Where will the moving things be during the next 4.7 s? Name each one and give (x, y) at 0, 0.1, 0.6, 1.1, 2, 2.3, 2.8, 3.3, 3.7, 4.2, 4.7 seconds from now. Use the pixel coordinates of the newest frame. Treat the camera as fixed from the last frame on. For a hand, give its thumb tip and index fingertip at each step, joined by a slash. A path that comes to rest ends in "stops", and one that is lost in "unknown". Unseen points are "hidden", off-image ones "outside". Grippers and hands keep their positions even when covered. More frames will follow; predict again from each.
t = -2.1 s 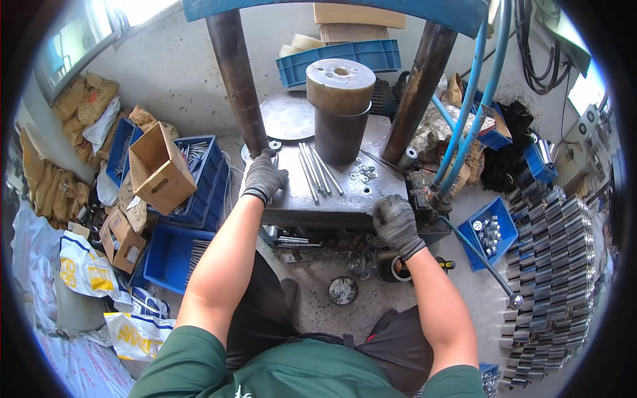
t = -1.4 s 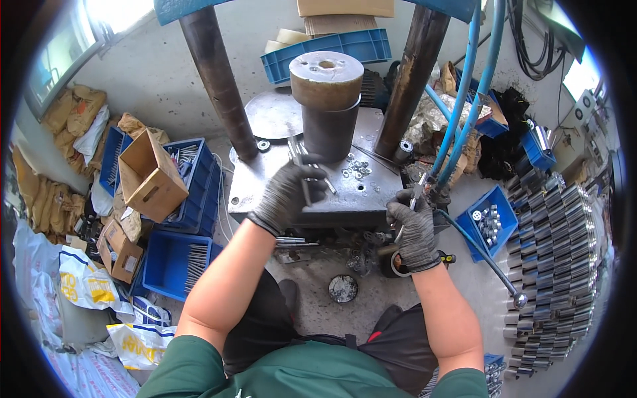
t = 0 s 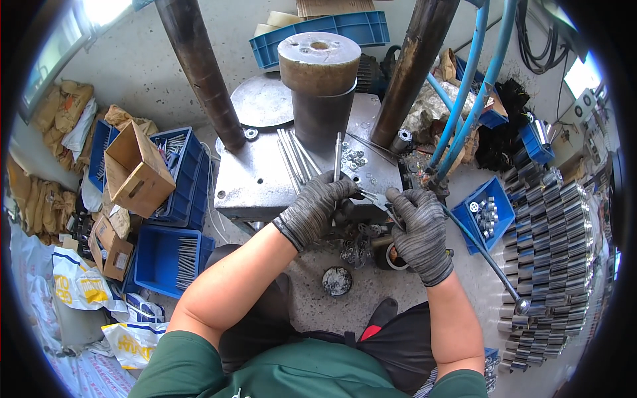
metal circlip pliers: (382, 204) (382, 204) (412, 198) (422, 208) (377, 221) (377, 219) (379, 210) (367, 205) (366, 209) (400, 196) (392, 194)
steel shaft: (336, 171) (339, 171) (355, 172) (364, 188) (375, 194) (369, 188) (337, 161) (314, 152) (312, 156) (360, 185) (339, 169)
left hand: (355, 185)/(353, 185) (357, 185)/(355, 185) (351, 187)/(355, 188) (350, 194)/(358, 181) (345, 201)/(371, 190) (345, 187)/(371, 183) (337, 171)/(340, 144) (319, 169)/(324, 146) (321, 168)/(323, 152) (372, 202)/(370, 194) (354, 184)/(352, 179)
right hand: (399, 221)/(390, 193) (399, 221)/(390, 194) (410, 215)/(410, 186) (421, 223)/(416, 195) (379, 243)/(375, 214) (375, 244)/(368, 217) (375, 224)/(374, 202) (369, 209)/(367, 192) (370, 208)/(369, 199) (377, 204)/(382, 193) (379, 220)/(391, 180)

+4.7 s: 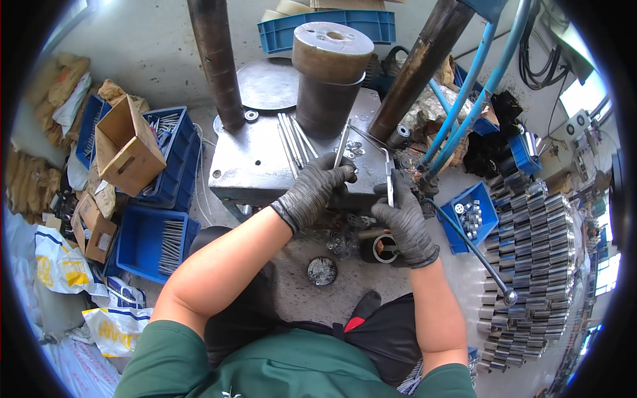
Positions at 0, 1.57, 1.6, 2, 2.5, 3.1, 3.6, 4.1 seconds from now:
metal circlip pliers: (389, 185) (405, 197) (405, 197) (389, 208) (384, 208) (385, 209) (387, 193) (370, 192)
steel shaft: (338, 157) (353, 172) (351, 173) (359, 190) (356, 194) (353, 191) (304, 151) (237, 139)
left hand: (354, 172)/(351, 168) (346, 175)/(355, 162) (345, 175)/(354, 162) (360, 188)/(364, 184) (360, 186)/(366, 193) (357, 181)/(366, 189) (306, 159)/(303, 150) (239, 140)/(242, 127)
right hand: (376, 209)/(388, 172) (402, 207)/(400, 182) (401, 208)/(399, 184) (390, 228)/(384, 201) (384, 224)/(381, 201) (382, 228)/(378, 201) (380, 217)/(376, 194) (380, 203)/(377, 181)

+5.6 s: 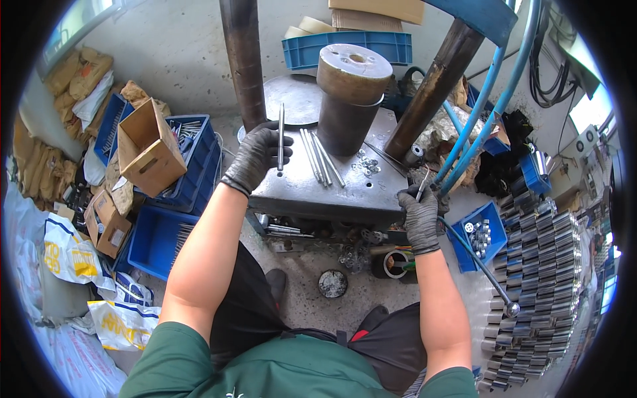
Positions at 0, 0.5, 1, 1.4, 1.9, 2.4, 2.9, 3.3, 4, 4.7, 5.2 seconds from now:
metal circlip pliers: (420, 191) (411, 205) (407, 208) (396, 193) (401, 194) (385, 208) (383, 208) (415, 203) (393, 222) (385, 221) (391, 217)
steel shaft: (281, 139) (369, 194) (373, 195) (347, 170) (337, 172) (342, 172) (342, 172) (358, 179) (380, 201) (375, 192) (355, 173)
left hand: (283, 136)/(285, 129) (377, 212)/(375, 198) (367, 200)/(367, 192) (360, 186)/(357, 189) (354, 175)/(350, 177) (357, 179)/(353, 182) (356, 180)/(353, 182) (353, 184)/(355, 184) (369, 200)/(379, 190) (353, 199)/(377, 187) (348, 178)/(365, 167)
right hand: (398, 195)/(408, 193) (390, 209)/(396, 204) (387, 211)/(391, 206) (391, 196)/(398, 191) (400, 217)/(403, 184) (398, 220)/(389, 194) (398, 220)/(387, 195) (405, 214)/(409, 189) (396, 244)/(390, 216) (388, 242)/(380, 211) (387, 233)/(385, 213)

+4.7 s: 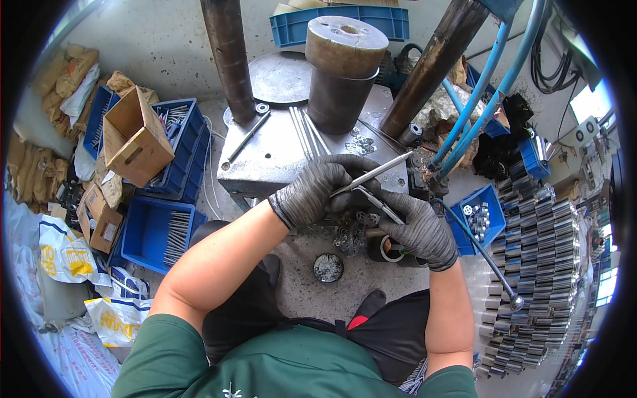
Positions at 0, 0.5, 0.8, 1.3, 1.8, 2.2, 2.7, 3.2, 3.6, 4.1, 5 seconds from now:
metal circlip pliers: (382, 205) (389, 200) (385, 197) (381, 190) (415, 183) (413, 192) (400, 190) (382, 193) (380, 193) (412, 191) (403, 204)
steel shaft: (371, 174) (348, 153) (339, 145) (325, 138) (343, 150) (368, 183) (358, 166) (337, 150) (341, 152) (358, 160) (365, 185)
left hand: (347, 182)/(374, 168) (341, 159)/(360, 147) (342, 161)/(352, 139) (338, 145)/(342, 134) (355, 167)/(356, 155) (381, 193)/(378, 194) (373, 180)/(370, 184) (356, 162)/(354, 165) (358, 164)/(353, 167) (357, 167)/(361, 160) (359, 184)/(370, 174)
right hand: (385, 227)/(377, 194) (384, 217)/(382, 196) (391, 202)/(388, 187) (389, 194)/(389, 184) (387, 190)/(395, 184) (383, 200)/(393, 189) (381, 203)/(393, 177) (393, 213)/(390, 180) (394, 211)/(388, 181) (406, 199)/(407, 176) (402, 221)/(399, 195)

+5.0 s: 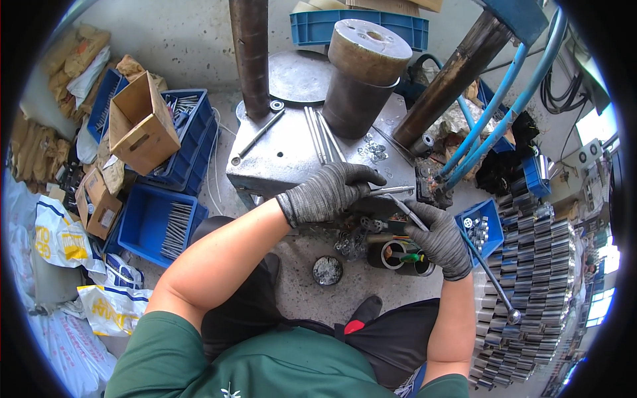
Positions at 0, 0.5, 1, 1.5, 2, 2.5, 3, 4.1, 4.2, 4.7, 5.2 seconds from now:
metal circlip pliers: (410, 213) (401, 217) (402, 216) (409, 202) (400, 194) (382, 199) (390, 195) (423, 202) (422, 203) (399, 200) (392, 202)
steel shaft: (377, 192) (377, 200) (378, 196) (321, 137) (267, 128) (269, 135) stops
steel shaft: (314, 135) (314, 135) (314, 135) (314, 135) (314, 135) (314, 135) (309, 134) (375, 177) (384, 188) (362, 164) (356, 162)
left hand: (370, 191)/(381, 182) (379, 192)/(386, 196) (379, 187)/(384, 194) (322, 149)/(323, 137) (270, 135)/(274, 129) (326, 145)/(312, 120) (311, 142)/(316, 138) (383, 186)/(380, 188) (388, 194)/(386, 194) (377, 174)/(374, 176) (371, 172)/(365, 175)
right hand: (408, 229)/(406, 204) (401, 232)/(399, 207) (402, 235)/(398, 208) (407, 219)/(410, 194) (403, 208)/(404, 190) (385, 205)/(386, 192) (388, 201)/(390, 194) (405, 205)/(409, 200) (401, 205)/(406, 200) (399, 210)/(383, 199) (402, 221)/(399, 188)

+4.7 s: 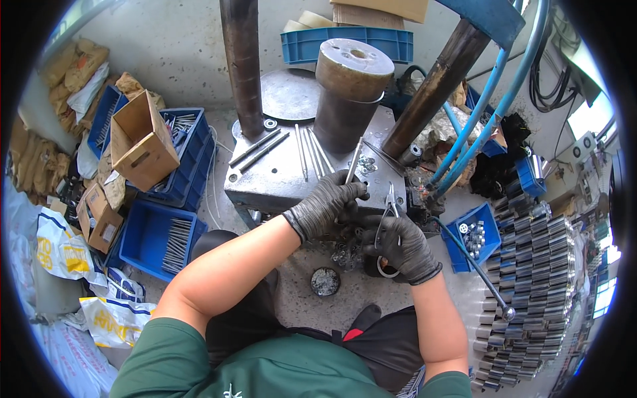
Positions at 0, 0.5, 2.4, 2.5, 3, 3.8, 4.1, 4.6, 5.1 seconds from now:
metal circlip pliers: (389, 209) (382, 211) (379, 228) (375, 226) (374, 224) (371, 209) (378, 210) (399, 203) (393, 201)
steel shaft: (349, 176) (343, 174) (375, 207) (372, 203) (368, 192) (326, 155) (329, 156) (359, 191) (349, 180)
left hand: (366, 185)/(363, 187) (360, 184)/(355, 186) (363, 203)/(377, 194) (359, 205)/(377, 193) (350, 193)/(371, 187) (330, 159)/(341, 150) (339, 170)/(345, 153) (373, 199)/(370, 200) (363, 193)/(361, 197)
right hand: (388, 218)/(374, 208) (393, 228)/(387, 197) (381, 251)/(376, 220) (381, 251)/(376, 220) (370, 243)/(368, 214) (374, 212)/(373, 197) (376, 211)/(378, 200) (377, 206)/(384, 199) (378, 226)/(384, 196)

